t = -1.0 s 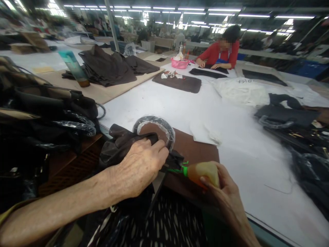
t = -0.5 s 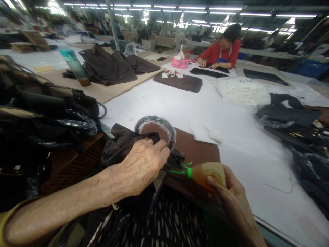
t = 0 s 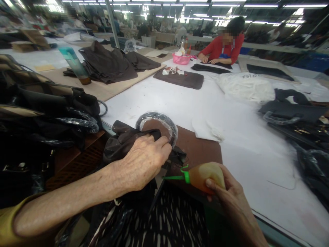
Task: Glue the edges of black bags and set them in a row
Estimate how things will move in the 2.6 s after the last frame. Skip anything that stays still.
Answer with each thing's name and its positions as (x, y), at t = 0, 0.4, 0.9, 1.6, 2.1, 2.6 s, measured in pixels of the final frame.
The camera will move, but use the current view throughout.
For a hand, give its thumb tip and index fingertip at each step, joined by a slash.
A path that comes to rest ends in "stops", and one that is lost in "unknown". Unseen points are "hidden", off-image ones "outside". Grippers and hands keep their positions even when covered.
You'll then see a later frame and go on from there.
glue squeeze bottle with green nozzle: (205, 178) (207, 187) (207, 195) (209, 199) (207, 207) (211, 197)
black handbag with plastic-wrapped handles: (140, 170) (139, 171) (137, 174) (136, 177) (135, 178) (137, 178)
right hand: (205, 176)/(207, 167) (206, 186)/(206, 173) (206, 196)/(205, 179) (210, 196)/(206, 187) (207, 204)/(202, 192) (211, 198)/(217, 183)

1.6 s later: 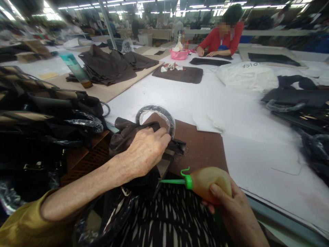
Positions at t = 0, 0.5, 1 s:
glue squeeze bottle with green nozzle: (210, 185) (208, 191) (211, 183)
right hand: (210, 181)/(207, 175) (207, 187)/(203, 179) (211, 183)/(217, 170)

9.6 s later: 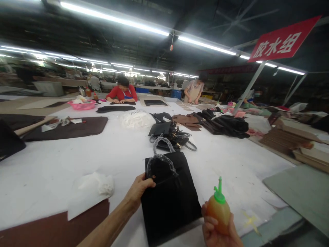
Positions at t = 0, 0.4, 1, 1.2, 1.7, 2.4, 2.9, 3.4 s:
glue squeeze bottle with green nozzle: (218, 211) (189, 217) outside (8, 246) (26, 235) (43, 205) (44, 209) (38, 210)
black handbag with plastic-wrapped handles: (169, 196) (94, 246) outside outside hidden outside hidden hidden
left hand: (155, 185)/(157, 179) (57, 240)/(70, 223) outside outside outside outside unknown
right hand: (229, 213)/(212, 200) (198, 210)/(176, 201) (64, 228)/(59, 215) (27, 227)/(4, 230) (37, 217)/(28, 216) (53, 191)/(46, 185) (61, 191)/(50, 190) (35, 199)/(49, 188)

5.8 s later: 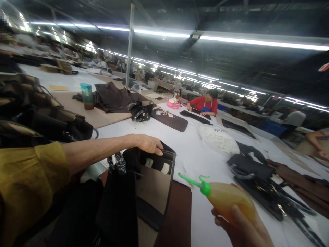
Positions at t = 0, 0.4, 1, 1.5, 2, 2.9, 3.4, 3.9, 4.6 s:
glue squeeze bottle with green nozzle: (230, 202) (210, 195) (199, 189) (195, 186) (196, 188) (188, 197) (191, 191) (198, 189) (191, 178)
black handbag with plastic-wrapped handles: (139, 192) (124, 207) (116, 209) (115, 210) (116, 209) (115, 210) (118, 208) (128, 182) (136, 169)
left hand: (162, 155)/(159, 158) (150, 171)/(148, 173) (145, 175)/(141, 177) (145, 174)/(141, 178) (145, 174)/(143, 176) (146, 173)/(145, 173) (147, 172)/(147, 172) (152, 156)/(153, 153) (151, 156)/(156, 152)
right hand: (233, 206)/(232, 186) (205, 199)/(215, 179) (196, 192)/(206, 175) (192, 191)/(202, 175) (194, 192)/(202, 177) (187, 200)/(193, 184) (189, 194)/(196, 181) (196, 192)/(203, 178) (190, 180)/(197, 169)

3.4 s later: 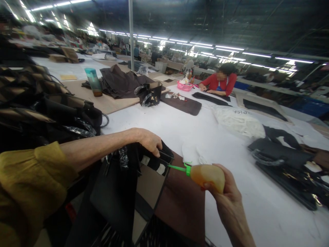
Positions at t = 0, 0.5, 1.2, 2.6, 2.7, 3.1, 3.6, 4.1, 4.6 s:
glue squeeze bottle with green nozzle: (207, 178) (216, 176) (207, 164) (194, 178) (196, 175) (194, 173) (189, 166) (188, 169) (188, 174)
black handbag with plastic-wrapped handles: (131, 189) (139, 166) (146, 154) (147, 148) (148, 144) (133, 171) (132, 174) (130, 177) (129, 182)
left hand: (158, 156)/(158, 156) (163, 140)/(164, 137) (162, 140)/(167, 136) (159, 138)/(166, 131) (157, 135)/(168, 126) (148, 157)/(164, 151) (155, 157)/(163, 150) (150, 160)/(162, 151) (149, 164)/(162, 154)
right hand: (205, 181)/(213, 167) (215, 179)/(223, 164) (207, 166)/(215, 154) (194, 181)/(199, 168) (195, 177)/(201, 166) (194, 174)/(200, 164) (188, 167)/(194, 159) (187, 170)/(193, 162) (188, 174)/(191, 166)

